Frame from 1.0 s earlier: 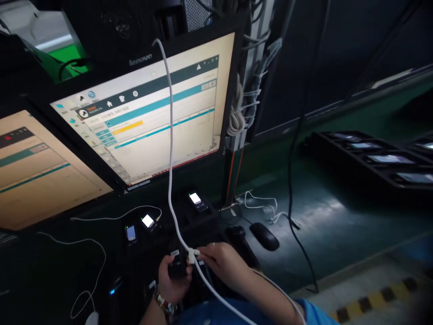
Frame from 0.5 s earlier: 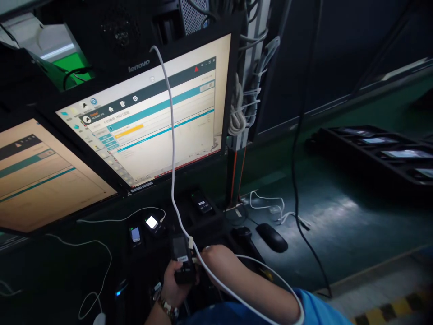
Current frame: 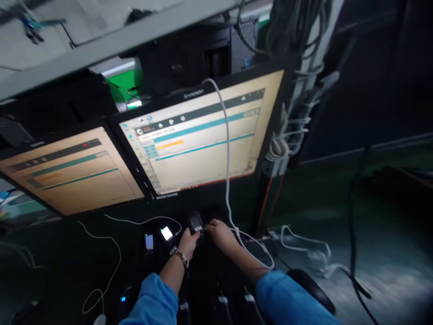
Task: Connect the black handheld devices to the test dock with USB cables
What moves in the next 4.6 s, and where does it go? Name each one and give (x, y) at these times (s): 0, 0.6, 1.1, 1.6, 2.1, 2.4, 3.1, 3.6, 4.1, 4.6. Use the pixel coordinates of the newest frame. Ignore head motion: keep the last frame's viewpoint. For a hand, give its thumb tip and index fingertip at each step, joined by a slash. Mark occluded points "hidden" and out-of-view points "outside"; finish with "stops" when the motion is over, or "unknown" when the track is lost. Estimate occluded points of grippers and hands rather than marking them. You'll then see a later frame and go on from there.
black handheld phone: (196, 226) (195, 234) (193, 228) (192, 222) stops
long white USB cable: (232, 224) (224, 203) (229, 215) stops
thin white USB cable: (143, 222) (143, 222) (143, 222) (138, 231) (124, 246) (130, 235) (135, 247) (137, 246) (136, 252) (133, 256)
black barcode scanner with blue light: (125, 298) (125, 298) (125, 298) (125, 298) (125, 298) (125, 298) (127, 299) (149, 317) (128, 308) (128, 309)
left hand: (201, 231)/(199, 227) (186, 243)/(187, 234) unknown
right hand: (211, 230)/(205, 231) (200, 228)/(195, 224) (179, 235)/(172, 234) (178, 234)/(178, 240) (167, 240)/(162, 240) (173, 258)/(164, 255) (180, 281)/(172, 279) (177, 291)/(169, 287) (175, 294)/(165, 292) (172, 305)/(164, 304)

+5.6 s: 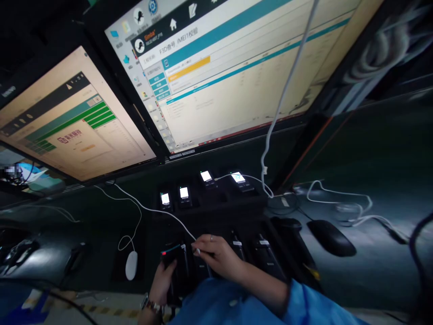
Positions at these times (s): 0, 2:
thin white USB cable: (154, 210) (148, 218)
black barcode scanner with blue light: (170, 254) (144, 254)

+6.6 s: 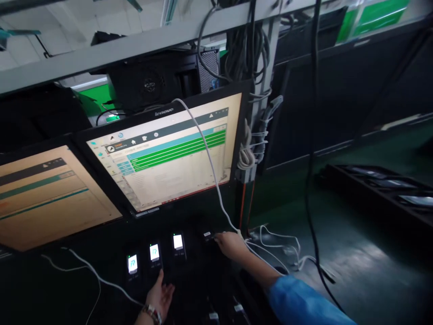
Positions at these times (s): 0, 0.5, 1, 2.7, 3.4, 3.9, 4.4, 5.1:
black handheld phone: (209, 238) (211, 238) (211, 233) hidden (210, 209) stops
black handheld phone: (240, 313) (240, 313) (240, 313) (240, 313) (240, 313) (240, 313) (245, 317) (204, 299)
long white USB cable: (233, 226) (225, 228) (226, 226) (244, 232) (244, 232) (244, 232) (244, 232) (219, 274)
black barcode scanner with green light: hidden hidden hidden (255, 272) (265, 300) (264, 319) (263, 285) (278, 291)
black slotted device tray: (176, 266) (176, 267) (175, 266) (182, 228) (178, 239) stops
left hand: (163, 270)/(164, 281) (166, 275)/(167, 280) (167, 277)/(167, 280) (175, 220)/(178, 217) outside outside outside/(251, 323) (198, 296)/(210, 297)
right hand: (218, 240)/(216, 242) (222, 248)/(213, 240) (223, 247)/(214, 240) (258, 292)/(252, 298) (273, 320)/(267, 299) outside/(258, 311) (270, 298)/(273, 289) (238, 321)/outside

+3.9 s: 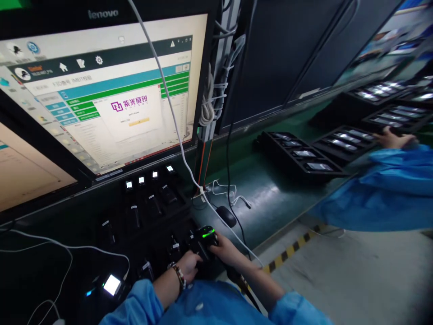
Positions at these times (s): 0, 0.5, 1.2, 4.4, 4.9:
black handheld phone: (111, 288) (111, 288) (111, 288) (118, 296) (121, 301)
black handheld phone: (197, 247) (197, 242) (167, 238) (190, 234) (190, 234)
long white USB cable: (199, 187) (199, 187) (177, 213) (188, 178) (188, 178)
thin white USB cable: (71, 247) (71, 247) (71, 247) (84, 245) (68, 269)
black barcode scanner with blue light: (92, 291) (92, 291) (92, 291) (92, 291) (94, 302)
black barcode scanner with green light: (208, 237) (210, 218) (217, 215) hidden hidden
left hand: (205, 262)/(206, 251) (206, 250)/(200, 243) (161, 236)/(171, 233) (110, 305)/(117, 295) (98, 315)/(90, 307)
right hand: (212, 247)/(205, 234) (213, 225)/(216, 219) (189, 240)/(183, 247) (128, 283)/(129, 287) (123, 271)/(117, 273)

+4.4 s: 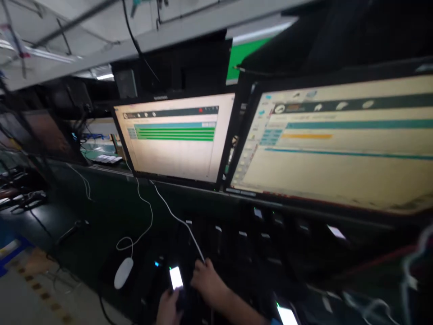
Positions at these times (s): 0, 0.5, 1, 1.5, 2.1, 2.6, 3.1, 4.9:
black handheld phone: (177, 283) (177, 292) stops
thin white USB cable: (179, 220) (197, 232) (243, 244) (275, 248) (281, 255) (281, 259) (285, 263) (252, 245)
black barcode scanner with blue light: (158, 264) (159, 266) (155, 257) (201, 286) (201, 287) (199, 285) (197, 285) (161, 266)
left hand: (174, 284)/(179, 283) (163, 280)/(158, 267) (162, 270)/(162, 274) (222, 308)/(209, 312) (219, 311)/(208, 312) (217, 308)/(205, 307) (214, 307)/(203, 303) outside/(211, 294)
right hand: (197, 286)/(196, 291) (228, 281)/(220, 276) (268, 288)/(254, 285) (300, 297)/(275, 280) (300, 304)/(276, 285) (306, 312)/(275, 293) (298, 309)/(273, 299) (282, 301)/(266, 295)

